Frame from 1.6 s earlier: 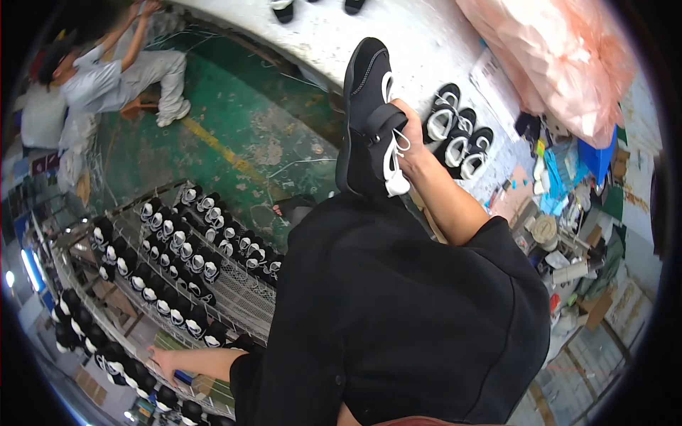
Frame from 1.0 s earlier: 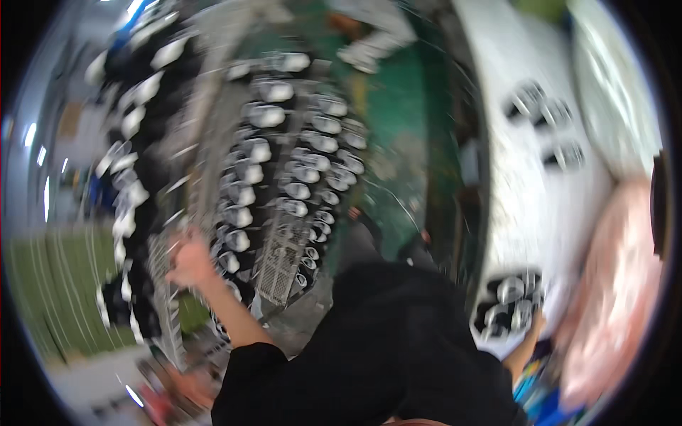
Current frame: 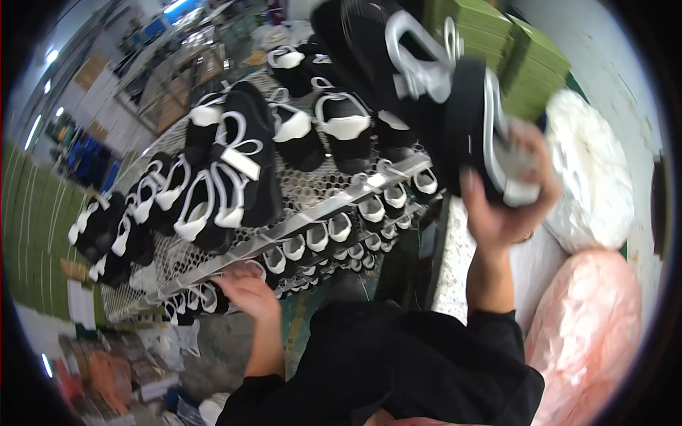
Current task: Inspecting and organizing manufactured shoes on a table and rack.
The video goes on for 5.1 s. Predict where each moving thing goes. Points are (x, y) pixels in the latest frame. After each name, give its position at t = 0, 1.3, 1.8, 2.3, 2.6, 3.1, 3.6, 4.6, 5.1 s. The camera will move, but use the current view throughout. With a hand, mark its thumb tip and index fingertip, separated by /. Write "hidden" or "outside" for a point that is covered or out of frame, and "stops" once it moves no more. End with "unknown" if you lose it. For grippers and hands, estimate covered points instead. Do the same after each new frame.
black shoe with white trim: (442, 96) (517, 316) (518, 316) (503, 379) (491, 385) (509, 378) stops
black shoe with white trim: hidden hidden hidden hidden hidden (406, 71) (434, 159) (460, 305) (468, 295)
left hand: (216, 280)/(232, 258) (502, 322)/(507, 294) (500, 318)/(508, 290) (434, 260)/(439, 243) (421, 265)/(429, 259) (426, 92)/(386, 59) (467, 269)/(457, 262) (473, 346)/(484, 323) (471, 333)/(485, 326)
right hand: (460, 169)/(528, 164) (485, 355)/(514, 353) (480, 350)/(508, 352) (486, 385)/(495, 393) (470, 391)/(477, 396) (497, 284)/(507, 276) (489, 287)/(491, 276) (545, 322)/(540, 299) (489, 331)/(504, 310)

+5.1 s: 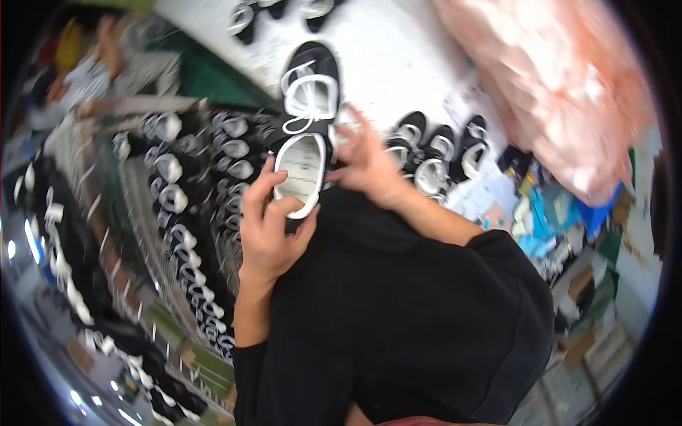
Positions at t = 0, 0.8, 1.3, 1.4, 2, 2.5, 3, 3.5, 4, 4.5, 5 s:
black shoe with white trim: (307, 130) (466, 125) stops
black shoe with white trim: hidden (68, 223) (168, 147) (222, 144) (299, 145) (325, 141) (333, 140) (494, 169) (491, 156) (491, 156) hidden
black shoe with white trim: hidden hidden hidden hidden hidden hidden hidden hidden (68, 273) (56, 290) (219, 206)
left hand: (312, 205)/(297, 199) (79, 246)/(57, 259) (210, 239)/(173, 270) (253, 245)/(209, 265) (298, 246)/(255, 239) (302, 220)/(303, 226) (314, 213)/(324, 216) (124, 304)/(108, 315) (87, 262)/(68, 286) (110, 302)/(91, 334) (253, 317)/(185, 306)
right hand: (331, 175)/(347, 106) (490, 95)/(500, 84) (300, 110)/(284, 76) (299, 87)/(272, 72) (378, 77)/(347, 80) (385, 79)/(359, 89) (369, 95)/(352, 91) (507, 123)/(518, 108) (503, 119)/(508, 117) (494, 97)/(496, 86) (317, 86)/(275, 66)

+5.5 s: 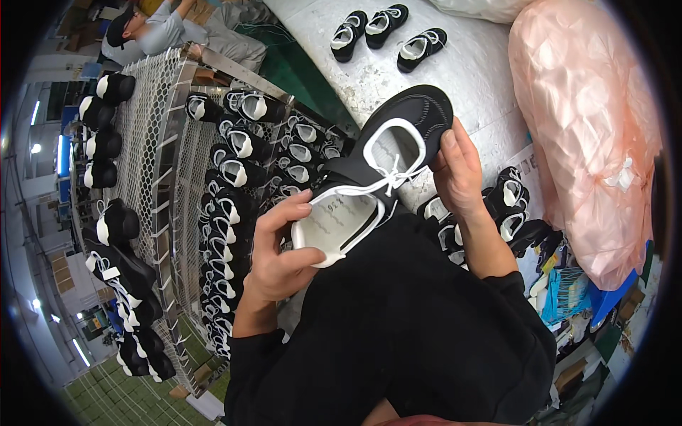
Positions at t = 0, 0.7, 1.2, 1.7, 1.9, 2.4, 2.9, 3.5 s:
black shoe with white trim: (371, 176) (386, 174) (413, 168) (501, 208) (481, 201) (478, 195) (444, 216) (444, 216)
black shoe with white trim: (123, 279) (123, 279) (123, 279) (115, 262) (114, 264) (110, 240) (269, 168) (343, 151)
left hand: (327, 250)/(323, 250) (329, 226)/(344, 245) (345, 227)/(354, 223) (124, 251)/(107, 279) (135, 266)/(128, 288) (154, 268)/(138, 286) (280, 240)/(248, 237) (325, 213)/(304, 195)
right hand: (446, 130)/(425, 108) (474, 138)/(442, 123) (487, 123)/(469, 114) (495, 164)/(502, 164) (488, 166)/(500, 160) (481, 168)/(491, 154) (404, 157)/(402, 126) (390, 134)/(386, 97)

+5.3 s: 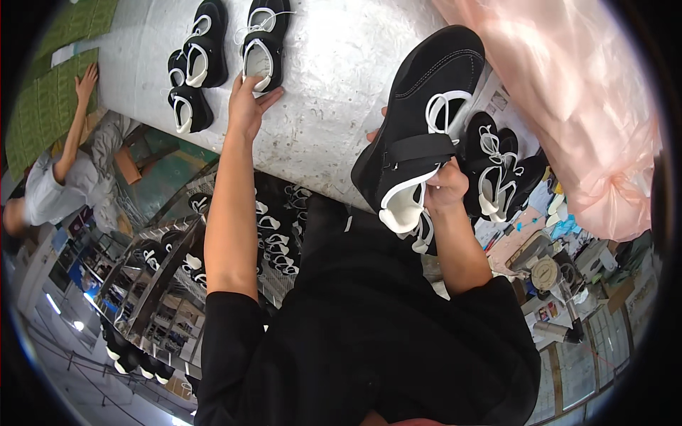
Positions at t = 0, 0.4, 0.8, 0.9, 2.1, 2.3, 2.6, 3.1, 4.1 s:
black shoe with white trim: (421, 133) (402, 128) (386, 127) (386, 128) (377, 123) (377, 120) (337, 56) (324, 31) outside
black shoe with white trim: (264, 45) (273, 92) (275, 125) (278, 131) (278, 132) (279, 129) (277, 68) (255, 51) (255, 51)
left hand: (257, 79)/(257, 73) (262, 152)/(290, 138) (272, 201)/(277, 162) (277, 211)/(276, 168) (277, 209)/(282, 171) (282, 201)/(283, 165) (281, 107)/(278, 96) (287, 180)/(271, 166) (296, 395)/(279, 415)
right hand: (434, 184)/(389, 126) (416, 179)/(382, 131) (416, 167)/(354, 122) (413, 168)/(356, 123) (399, 165)/(363, 131) (395, 157)/(364, 123) (343, 78)/(356, 55) (330, 80)/(350, 56) (201, 408)/(181, 383)

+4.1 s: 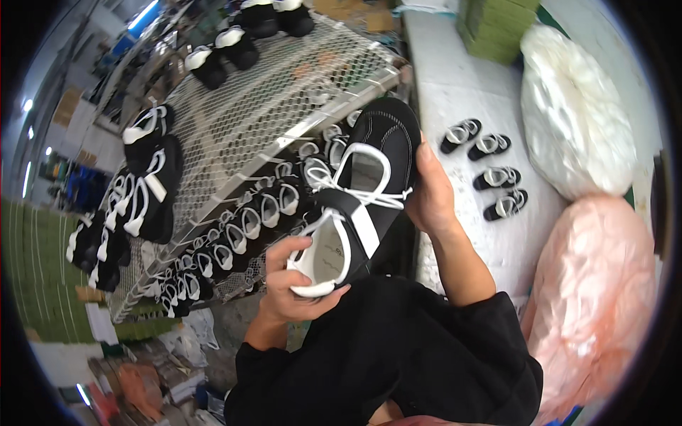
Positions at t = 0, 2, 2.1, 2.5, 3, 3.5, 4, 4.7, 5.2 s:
black shoe with white trim: (357, 197) (274, 79) (275, 78) (273, 87) stops
black shoe with white trim: (259, 17) (252, 18) (251, 17) (171, 49) (161, 92) (227, 115) (205, 108) (221, 122) (231, 137)
black shoe with white trim: (294, 15) (294, 15) (294, 15) (294, 15) (294, 15) (266, 10) (224, 3) (200, 53) (208, 69)
left hand: (344, 285)/(301, 271) (323, 130)/(260, 89) (323, 128)/(257, 88) (250, 111)/(195, 94) (225, 114)/(172, 116) (213, 134)/(214, 121) (214, 134)/(209, 117) (222, 139)/(218, 119) (216, 142)/(215, 123)
right hand: (425, 144)/(390, 115) (270, 19)/outside (266, 22)/(267, 1) (257, 93)/(259, 62) (249, 134)/(231, 102) (294, 27)/(300, 7) (296, 35)/(312, 8) (290, 88)/(294, 71) (313, 99)/(296, 89)

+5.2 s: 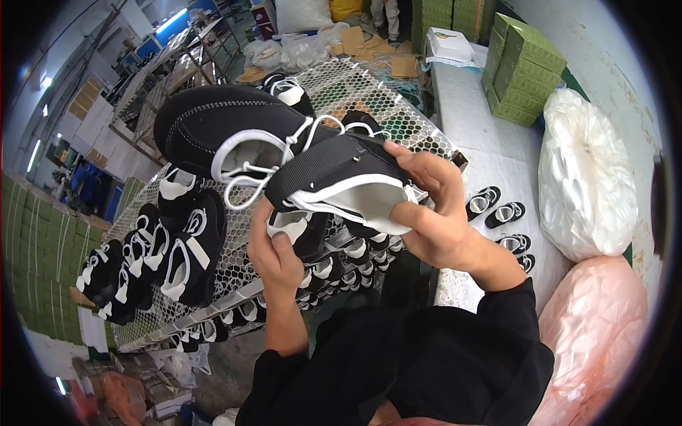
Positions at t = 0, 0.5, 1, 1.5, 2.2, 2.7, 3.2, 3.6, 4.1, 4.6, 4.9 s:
black shoe with white trim: (296, 226) (286, 197) (294, 211) stops
black shoe with white trim: (293, 165) (521, 158) hidden hidden hidden hidden hidden hidden hidden hidden hidden
black shoe with white trim: (276, 107) (276, 107) (276, 107) (276, 84) (303, 80) (305, 85) (305, 85) (305, 85) (305, 85) hidden hidden
black shoe with white trim: (239, 121) (239, 121) (239, 121) (239, 121) (239, 121) (237, 121) (192, 143) (191, 168) (206, 152) (260, 103) (415, 57)
left hand: (278, 228)/(271, 200) (271, 242)/(252, 205) (199, 277)/(169, 277) (241, 296)/(229, 300) (260, 270)/(256, 268) (272, 265)/(264, 262) (271, 263)/(264, 261) (271, 263)/(265, 261) (270, 262)/(266, 262) (266, 264)/(261, 262) (254, 269)/(249, 266)
right hand: (394, 210)/(389, 208) (507, 175)/(512, 176) (435, 78)/(438, 57) (308, 111)/(316, 89) (326, 96)/(332, 77) (260, 130)/(262, 106) (286, 167)/(296, 145) (313, 191)/(318, 167) (324, 183)/(332, 153) (355, 172)/(366, 150) (412, 139)/(435, 120)

